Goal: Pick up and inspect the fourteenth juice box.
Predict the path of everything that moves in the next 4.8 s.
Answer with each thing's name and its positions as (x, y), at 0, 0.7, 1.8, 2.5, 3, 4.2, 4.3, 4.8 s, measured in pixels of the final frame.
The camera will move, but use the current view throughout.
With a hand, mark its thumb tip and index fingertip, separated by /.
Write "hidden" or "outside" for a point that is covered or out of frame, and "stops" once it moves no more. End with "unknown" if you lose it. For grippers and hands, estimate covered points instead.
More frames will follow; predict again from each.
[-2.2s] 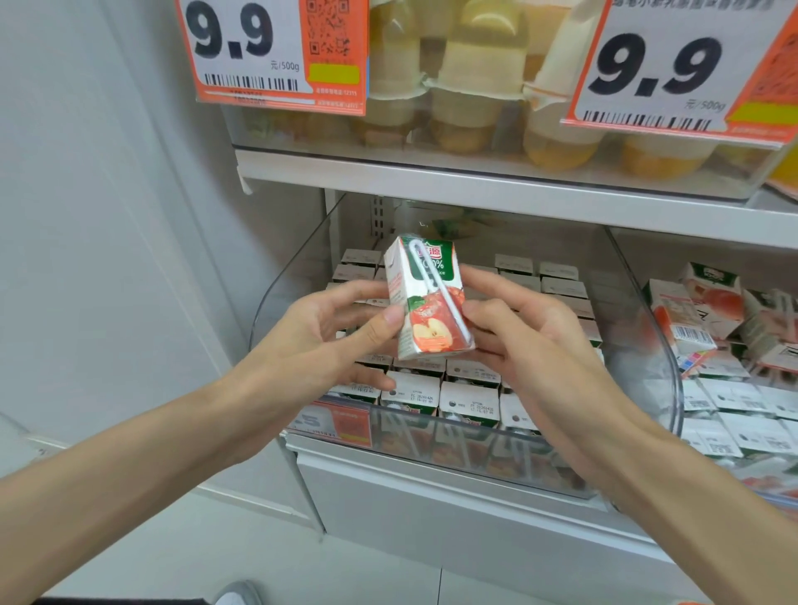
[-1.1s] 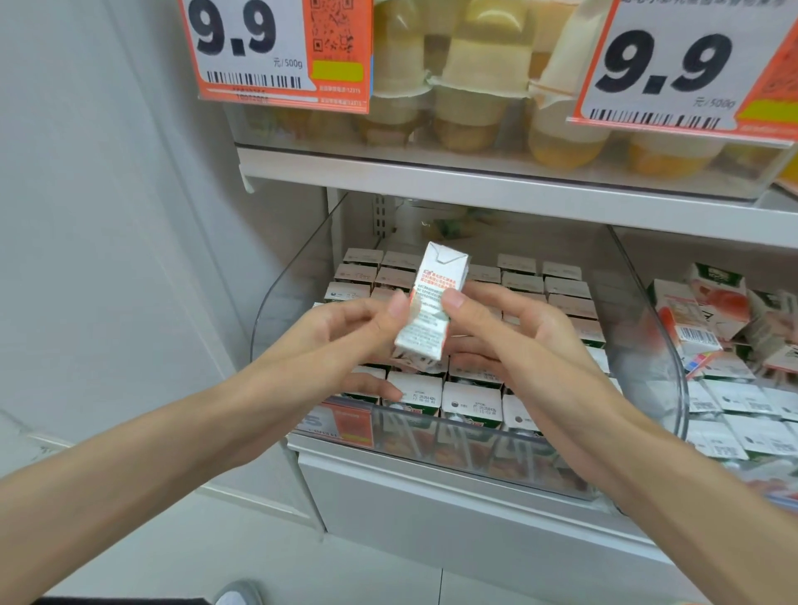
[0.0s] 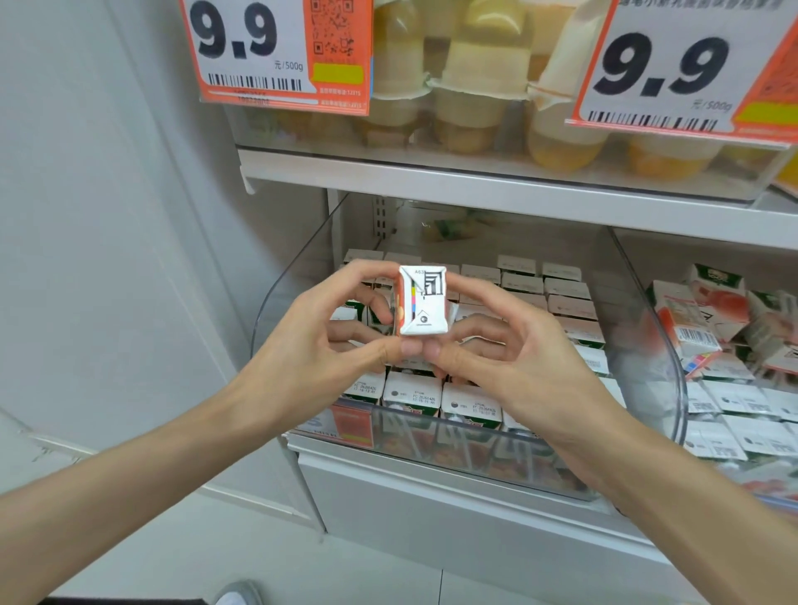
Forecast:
apple juice box with straw: (421, 301) (427, 314) (435, 319) (420, 294) (409, 313) (433, 308) stops
left hand: (420, 349)/(415, 274) (411, 330)/(414, 254) (428, 363)/(435, 272) (414, 311)/(410, 274) (414, 335)/(400, 300) (407, 318)/(432, 269) (420, 330)/(434, 265) (412, 335)/(423, 278)
right hand: (425, 349)/(432, 271) (442, 317)/(423, 289) (461, 295)/(459, 267) (428, 333)/(415, 316) (424, 347)/(430, 292) (462, 295)/(447, 286) (467, 294)/(452, 280) (457, 292)/(421, 305)

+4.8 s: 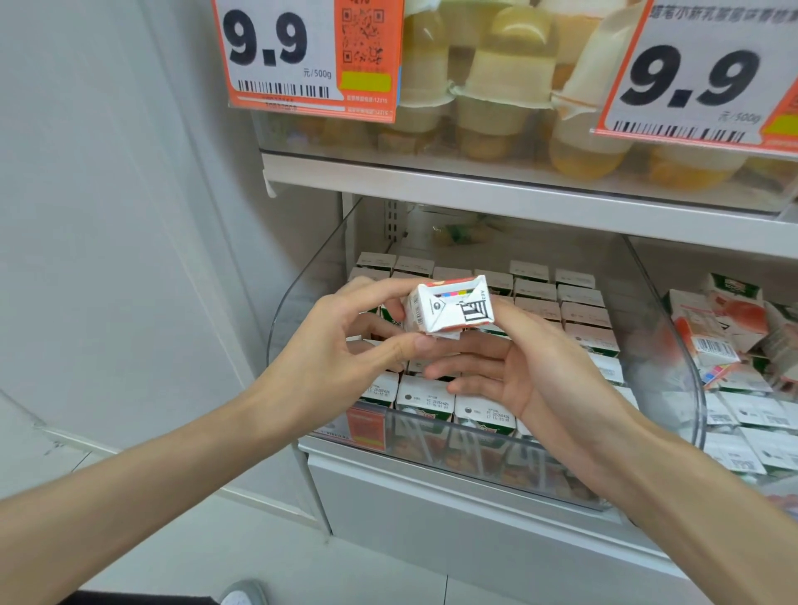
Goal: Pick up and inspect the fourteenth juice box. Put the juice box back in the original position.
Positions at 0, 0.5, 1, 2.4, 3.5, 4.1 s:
apple juice box with straw: (450, 307) (452, 308) (441, 321) (402, 294) (389, 330) (389, 330)
left hand: (428, 339)/(440, 283) (413, 336)/(414, 244) (428, 343)/(434, 295) (391, 319)/(390, 264) (384, 346)/(394, 283) (389, 352)/(395, 296)
right hand: (474, 298)/(436, 310) (473, 316)/(456, 296) (442, 366)/(439, 305) (394, 314)/(403, 264) (434, 342)/(436, 322) (436, 338)/(435, 316)

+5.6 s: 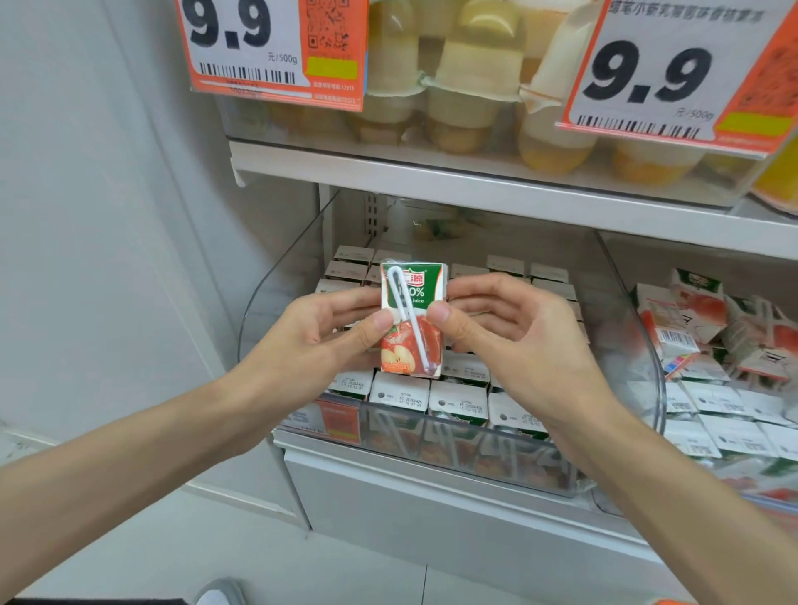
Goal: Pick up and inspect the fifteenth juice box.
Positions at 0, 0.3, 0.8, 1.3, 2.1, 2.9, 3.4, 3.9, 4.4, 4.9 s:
apple juice box with straw: (413, 319) (409, 310) (400, 308) (398, 307) (398, 307) (409, 301) (413, 305) (399, 304) (405, 304) (415, 300)
left hand: (389, 320)/(412, 297) (381, 310)/(407, 292) (379, 306)/(395, 286) (377, 303)/(397, 288) (380, 307)/(415, 294) (387, 304)/(390, 282) (384, 308)/(393, 278) (396, 306)/(399, 301) (378, 306)/(386, 301) (382, 303)/(401, 282)
right hand: (440, 314)/(443, 291) (444, 308)/(447, 287) (434, 316)/(437, 294) (432, 320)/(436, 296) (432, 318)/(429, 298) (447, 303)/(430, 291) (444, 306)/(439, 303) (435, 296)/(408, 293) (427, 313)/(433, 286) (438, 304)/(441, 280)

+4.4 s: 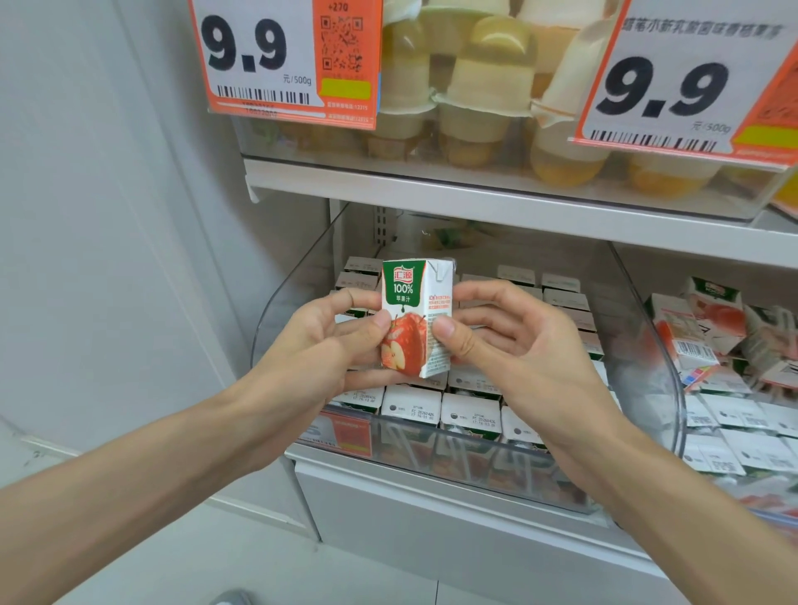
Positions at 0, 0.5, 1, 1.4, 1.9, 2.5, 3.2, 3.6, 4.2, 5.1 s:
apple juice box with straw: (416, 317) (427, 313) (427, 318) (424, 305) (424, 310) (416, 322) (443, 325) (429, 321) (421, 305) (415, 327)
left hand: (389, 318)/(397, 313) (394, 316)/(412, 295) (398, 291)/(423, 283) (387, 284)/(403, 269) (412, 345)/(417, 298) (403, 351)/(408, 308) (427, 344)/(432, 266) (400, 357)/(430, 282) (410, 322)/(419, 281) (422, 378)/(384, 346)
right hand: (439, 326)/(444, 299) (450, 317)/(452, 292) (465, 305)/(434, 296) (432, 336)/(436, 282) (439, 325)/(431, 295) (423, 361)/(423, 305) (462, 297)/(454, 298) (468, 300)/(450, 268) (439, 331)/(433, 286) (448, 326)/(443, 320)

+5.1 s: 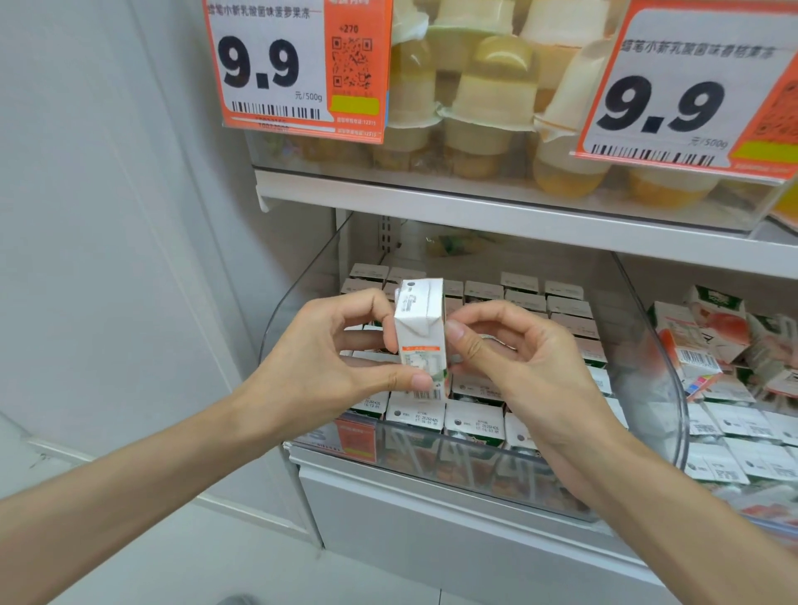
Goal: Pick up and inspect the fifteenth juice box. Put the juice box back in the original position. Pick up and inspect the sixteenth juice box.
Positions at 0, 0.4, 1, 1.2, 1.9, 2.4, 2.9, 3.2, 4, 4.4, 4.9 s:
apple juice box with straw: (420, 334) (421, 312) (435, 334) (432, 330) (425, 322) (454, 311) (442, 323) (430, 343) (431, 350) (431, 350) hidden
apple juice box with straw: hidden hidden hidden hidden hidden (477, 354) (477, 354) (477, 354) (482, 357) (486, 340) (447, 335)
left hand: (427, 384)/(389, 353) (401, 318)/(391, 315) (430, 392)/(431, 278) (430, 389)/(434, 267) (414, 350)/(421, 302) (393, 334)/(405, 286) (408, 352)/(414, 291) (402, 353)/(418, 302) (423, 364)/(429, 338) (424, 365)/(429, 340) (421, 344)/(437, 307)
right hand: (453, 333)/(447, 327) (441, 320)/(433, 314) (462, 298)/(434, 293) (460, 312)/(433, 298) (427, 356)/(434, 309) (459, 309)/(471, 272) (440, 320)/(446, 282) (435, 348)/(427, 327) (482, 370)/(481, 342) (484, 342)/(484, 313) (466, 346)/(472, 295)

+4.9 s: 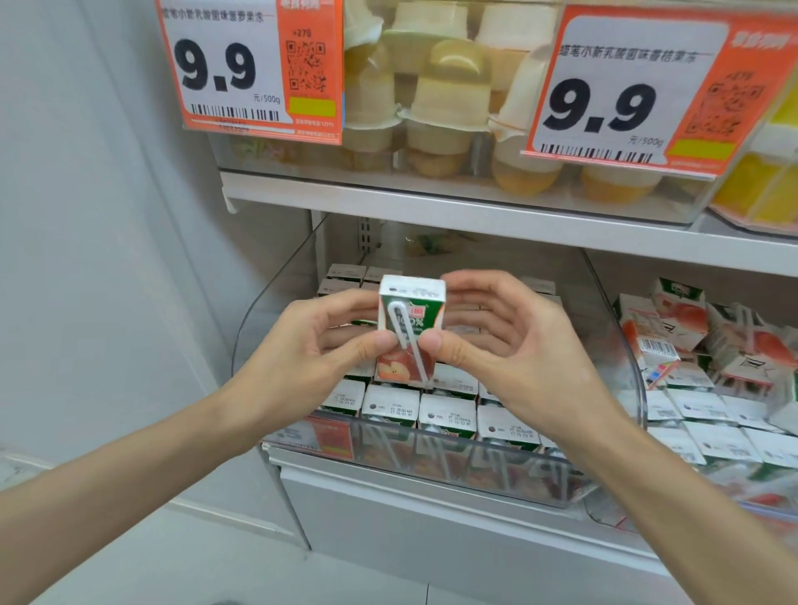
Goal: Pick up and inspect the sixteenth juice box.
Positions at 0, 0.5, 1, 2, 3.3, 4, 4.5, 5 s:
apple juice box with straw: (410, 329) (393, 326) (380, 320) (396, 337) (396, 332) (392, 332) (406, 329) (417, 351)
left hand: (392, 340)/(409, 304) (361, 315)/(395, 304) (355, 301)/(399, 328) (374, 336)/(415, 335) (373, 325)/(409, 311) (375, 318)/(407, 319) (375, 320)/(391, 302) (392, 350)/(412, 315)
right hand: (433, 341)/(441, 291) (428, 326)/(422, 319) (422, 324)/(411, 323) (423, 322)/(420, 338) (422, 335)/(426, 337) (416, 352)/(422, 331) (426, 342)/(426, 313) (445, 366)/(440, 345)

